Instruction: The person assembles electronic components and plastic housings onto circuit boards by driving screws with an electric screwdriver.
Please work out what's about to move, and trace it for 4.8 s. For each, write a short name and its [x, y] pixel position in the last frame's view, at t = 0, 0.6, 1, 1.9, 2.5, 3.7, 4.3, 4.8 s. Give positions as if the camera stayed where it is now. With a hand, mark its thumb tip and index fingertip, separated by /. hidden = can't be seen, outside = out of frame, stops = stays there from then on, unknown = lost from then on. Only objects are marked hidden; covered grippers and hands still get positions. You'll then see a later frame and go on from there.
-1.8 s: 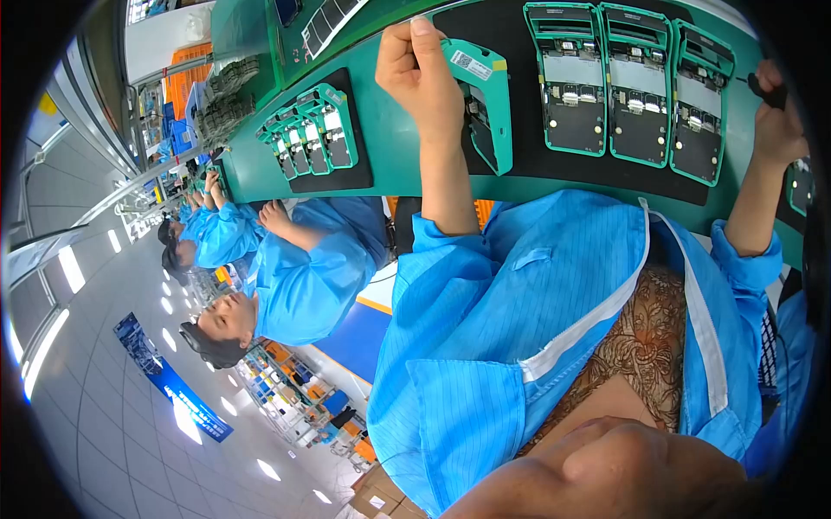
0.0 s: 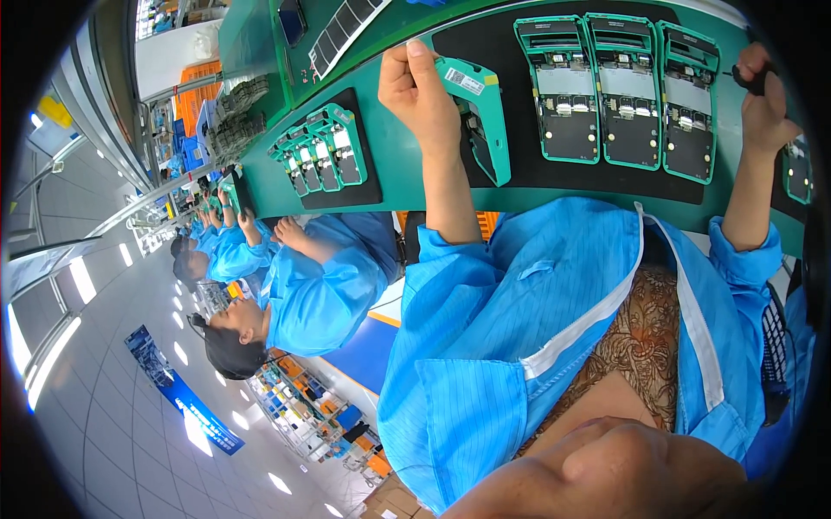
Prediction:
green plastic housing: [479, 119] [502, 111] [485, 93] stops
left hand: [413, 45]/[431, 59] [478, 17]/[461, 25] [698, 86]/[683, 34] outside outside [659, 75]/[649, 44] outside outside

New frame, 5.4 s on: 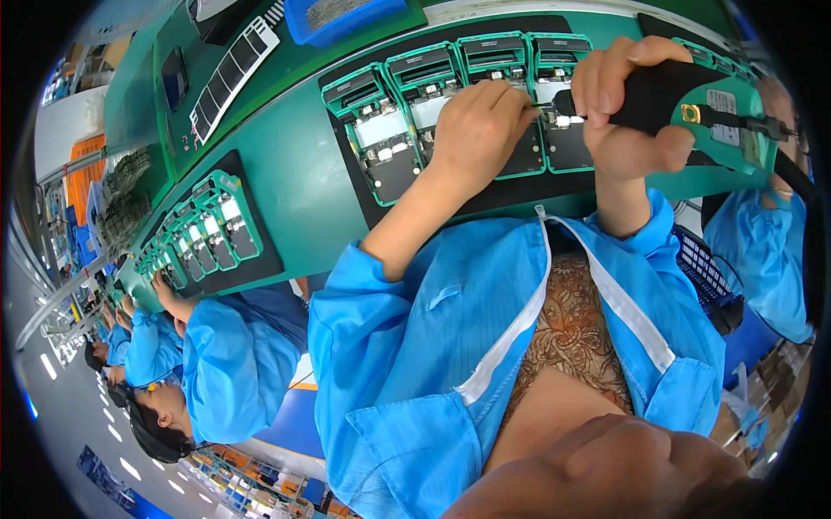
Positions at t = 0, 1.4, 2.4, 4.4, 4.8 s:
green and black electric screwdriver: [675, 106] [617, 54] [581, 91] [477, 86] [410, 114]
left hand: [527, 114]/[523, 107] outside [473, 121]/[464, 114] [407, 120]/[407, 106] [416, 136]/[404, 134]
right hand: [706, 172]/[636, 47] [580, 73]/[562, 21] [630, 194]/[529, 35] [537, 175]/[425, 40] [458, 208]/[371, 78]

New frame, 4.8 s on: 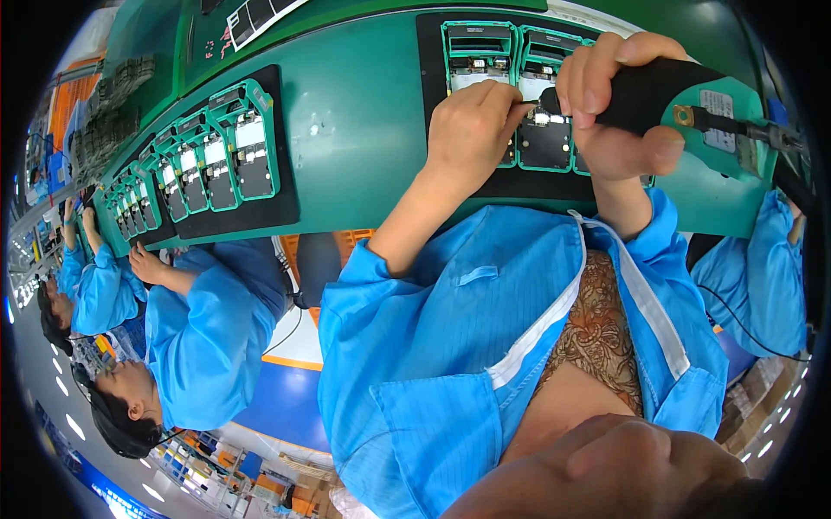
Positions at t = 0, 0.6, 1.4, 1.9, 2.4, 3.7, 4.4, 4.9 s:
green and black electric screwdriver: [673, 106] [634, 46] [600, 48] [683, 77] [746, 132] [199, 239] [349, 73] [344, 139]
green plastic housing: [169, 182] [169, 182] [169, 182] [187, 157] [173, 182] [153, 203] [130, 202] [130, 202]
green plastic housing: [190, 169] [190, 169] [190, 169] [220, 149] [211, 164] [201, 171] [178, 174] [178, 174]
green plastic housing: [216, 156] [216, 156] [216, 156] [277, 124] [278, 135] [220, 186] [152, 204] [152, 204]
green plastic housing: [251, 140] [251, 140] [251, 140] [335, 103] [352, 104] [333, 137] [297, 142] [297, 142]
black mat: [226, 218] [226, 218] [226, 218] [287, 194] [297, 217] [256, 217] [245, 224] [245, 224]
left hand: [523, 108]/[515, 101] [451, 78]/[432, 61] [396, 85]/[381, 73] [183, 158]/[172, 180] [197, 172]/[179, 197] [195, 165]/[194, 140] [182, 143]/[165, 132] [202, 41]/[203, 38]
right hand: [690, 196]/[623, 49] [622, 92]/[597, 21] [553, 58]/[532, 25] [701, 102]/[665, 35] [770, 160]/[731, 63] [165, 234]/[170, 175] [305, 92]/[318, 52] [278, 152]/[326, 72]

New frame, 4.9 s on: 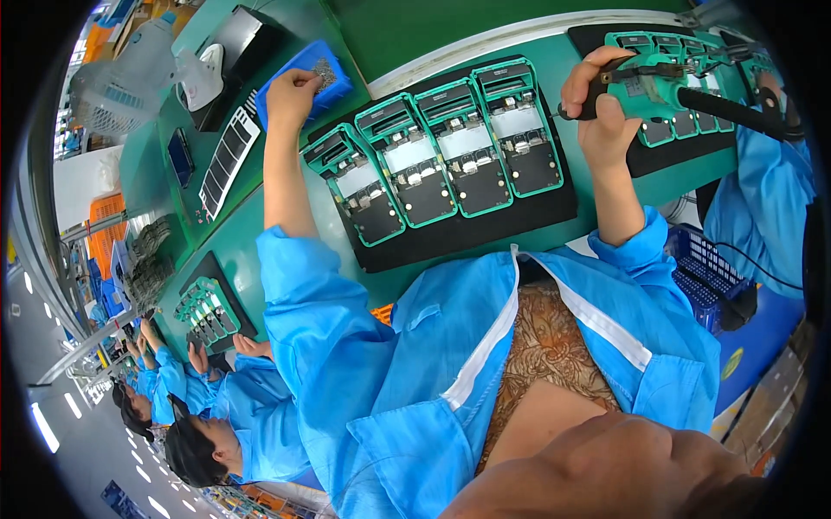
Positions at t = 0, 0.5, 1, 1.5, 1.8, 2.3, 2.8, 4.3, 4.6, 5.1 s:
green and black electric screwdriver: [636, 86] [660, 105] [659, 124] [636, 86] [622, 73] [603, 70] [616, 68] [626, 116] [642, 88] [625, 75]
left hand: [318, 77]/[314, 78] [437, 94]/[434, 80] [533, 145]/[521, 140] [345, 56]/[332, 53] [314, 79]/[307, 79] [300, 75]/[297, 77] [301, 75]/[298, 77] [523, 140]/[511, 132] [325, 68]/[313, 64] [309, 78]/[302, 83]
right hand: [598, 95]/[587, 56] [668, 138]/[610, 56] [681, 197]/[613, 72] [607, 103]/[586, 50] [588, 95]/[574, 47] [563, 93]/[561, 50] [619, 117]/[596, 53] [615, 153]/[564, 60] [621, 111]/[593, 47] [617, 127]/[601, 59]

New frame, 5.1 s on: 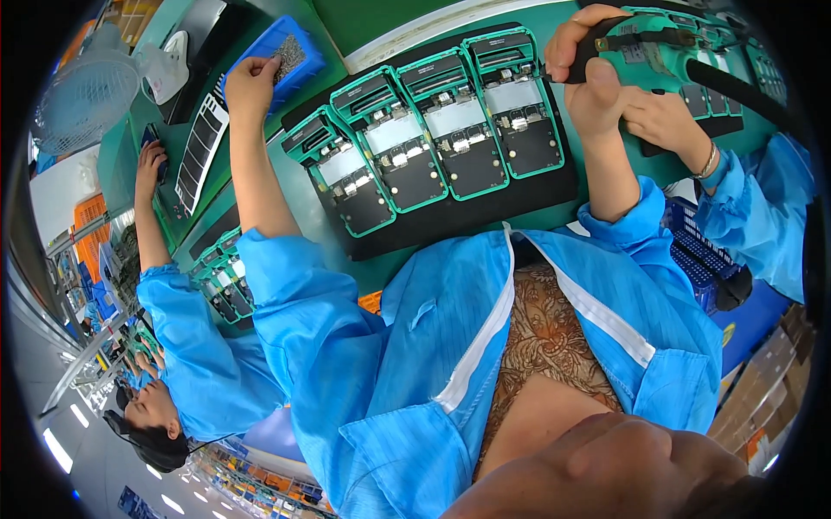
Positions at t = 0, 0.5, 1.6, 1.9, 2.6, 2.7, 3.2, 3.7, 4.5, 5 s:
green and black electric screwdriver: [636, 52] [614, 44] [591, 119] [578, 115] [557, 62] [554, 59] [537, 60] [512, 145] [436, 73] [434, 62]
left hand: [277, 61]/[271, 67] [269, 60]/[264, 73] [478, 129]/[470, 123] [466, 120]/[454, 105] [282, 49]/[277, 50] [277, 50]/[271, 50] [279, 71]/[277, 69] [435, 145]/[422, 143] [299, 56]/[288, 51] [294, 47]/[291, 53]
right hand: [627, 110]/[608, 32] [564, 71]/[558, 21] [631, 229]/[535, 56] [587, 212]/[507, 51] [511, 100]/[491, 30] [506, 99]/[487, 32] [498, 100]/[476, 40] [574, 245]/[450, 78] [388, 131]/[402, 46] [385, 116]/[398, 45]

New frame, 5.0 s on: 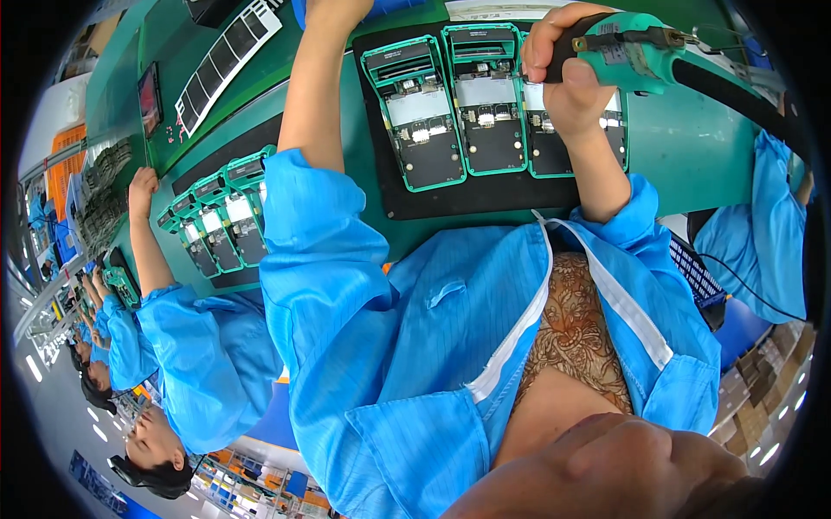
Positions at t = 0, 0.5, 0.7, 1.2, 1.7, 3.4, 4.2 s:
green and black electric screwdriver: [615, 51] [607, 43] [633, 81] [613, 127] [536, 36] [743, 182] [673, 121]
black mat: [522, 188] [522, 188] [522, 188] [522, 188] [522, 188] [780, 168] [735, 233]
green plastic housing: [241, 217] [241, 217] [241, 217] [241, 217] [241, 217] hidden [259, 169]
green plastic housing: [277, 202] [277, 202] [277, 202] [277, 202] [277, 202] hidden [301, 155]
black mat: [239, 275] [239, 275] [239, 275] [239, 275] [239, 275] [239, 275] [286, 246]
left hand: outside [405, 11]/[405, 3] [471, 106]/[464, 99] [477, 126]/[465, 119] [389, 90]/[354, 74] [708, 175]/[734, 134] [180, 223]/[168, 232]
right hand: [568, 71]/[563, 14] [577, 81]/[555, 18] [649, 127]/[582, 22] [639, 229]/[552, 54] [472, 75]/[475, 4] [731, 167]/[719, 120] [657, 143]/[625, 69]

